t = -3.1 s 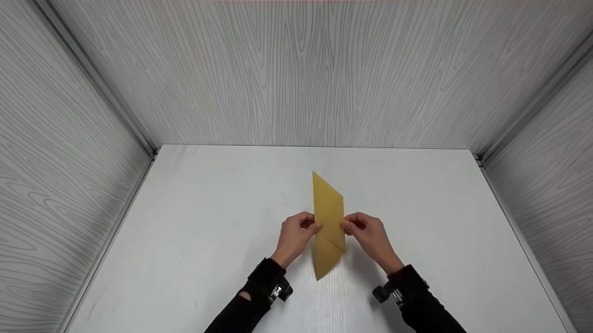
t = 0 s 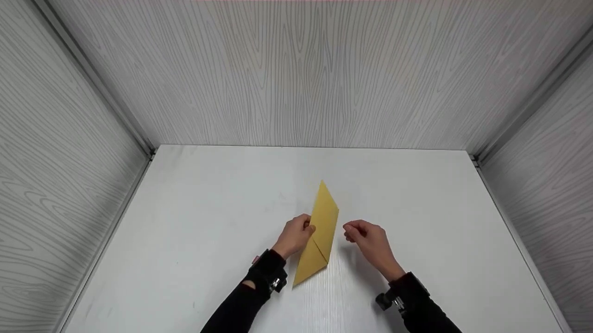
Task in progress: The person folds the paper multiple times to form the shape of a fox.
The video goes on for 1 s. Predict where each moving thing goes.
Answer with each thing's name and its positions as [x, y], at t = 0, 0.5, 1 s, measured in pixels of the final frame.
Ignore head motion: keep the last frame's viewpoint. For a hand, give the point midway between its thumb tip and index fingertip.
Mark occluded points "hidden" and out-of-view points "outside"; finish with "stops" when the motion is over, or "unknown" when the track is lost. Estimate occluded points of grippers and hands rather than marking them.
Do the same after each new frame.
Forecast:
right hand: [341, 224] [332, 229] [317, 230]

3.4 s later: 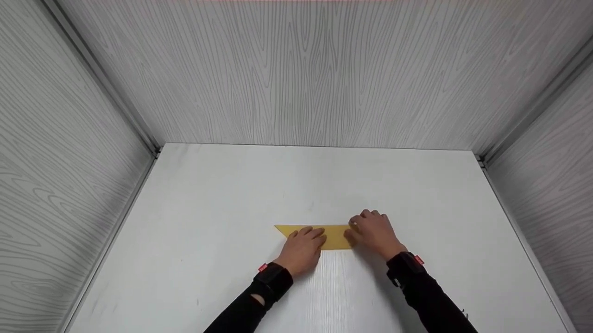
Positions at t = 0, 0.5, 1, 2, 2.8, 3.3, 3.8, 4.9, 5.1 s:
right hand: [346, 223] [354, 225] [345, 232] [335, 244] [332, 247] [332, 251] [331, 263] [337, 233] [338, 235]

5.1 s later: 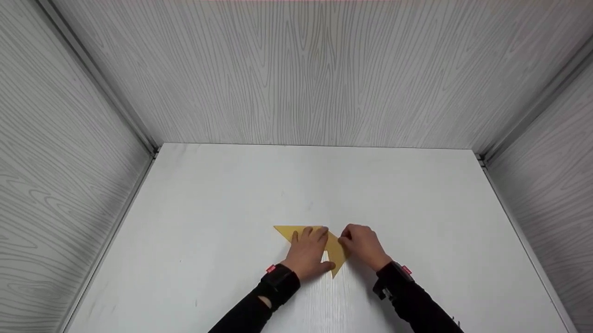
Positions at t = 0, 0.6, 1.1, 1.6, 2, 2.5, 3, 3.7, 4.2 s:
right hand: [338, 235] [332, 230] [333, 230] [350, 243] [352, 246] [336, 234] [339, 235] [352, 247] [340, 238]

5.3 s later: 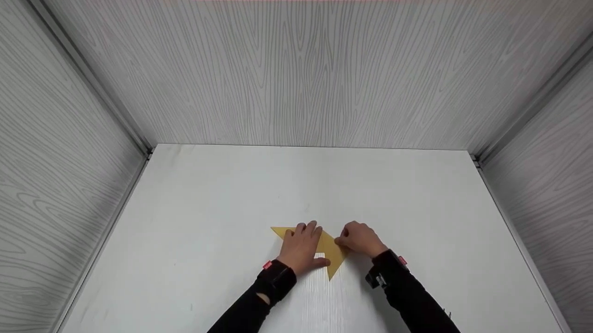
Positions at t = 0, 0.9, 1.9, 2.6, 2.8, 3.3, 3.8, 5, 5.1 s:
left hand: [322, 240] [321, 240] [325, 239] [321, 238] [312, 236] [294, 232] [294, 231] [302, 230] [304, 233]
right hand: [336, 237] [348, 247] [332, 237] stops

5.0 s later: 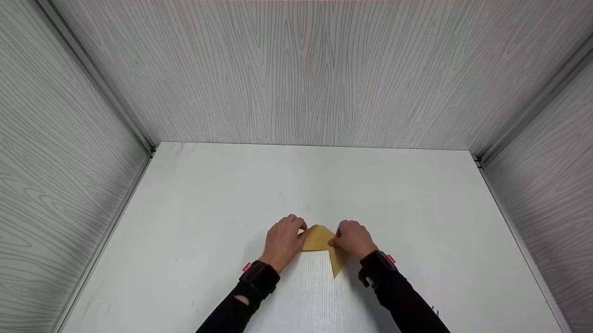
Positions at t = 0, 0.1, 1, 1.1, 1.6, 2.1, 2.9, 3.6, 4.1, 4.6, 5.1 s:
left hand: [302, 228] [304, 231] [312, 243] [312, 245] [316, 248] [321, 252] [323, 266] [320, 262] [321, 259] [319, 258] [309, 226]

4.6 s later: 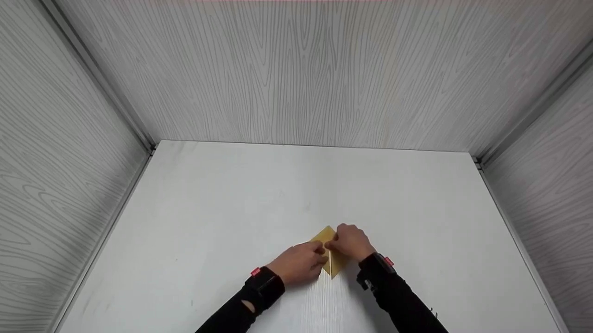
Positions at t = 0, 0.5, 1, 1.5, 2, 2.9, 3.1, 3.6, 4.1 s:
left hand: [320, 258] [310, 226] [317, 225] [313, 229] [305, 237] [298, 245] stops
right hand: [328, 240] [327, 241] [327, 240] [328, 239] [328, 240] [322, 240] [317, 237] [314, 237] [318, 227]

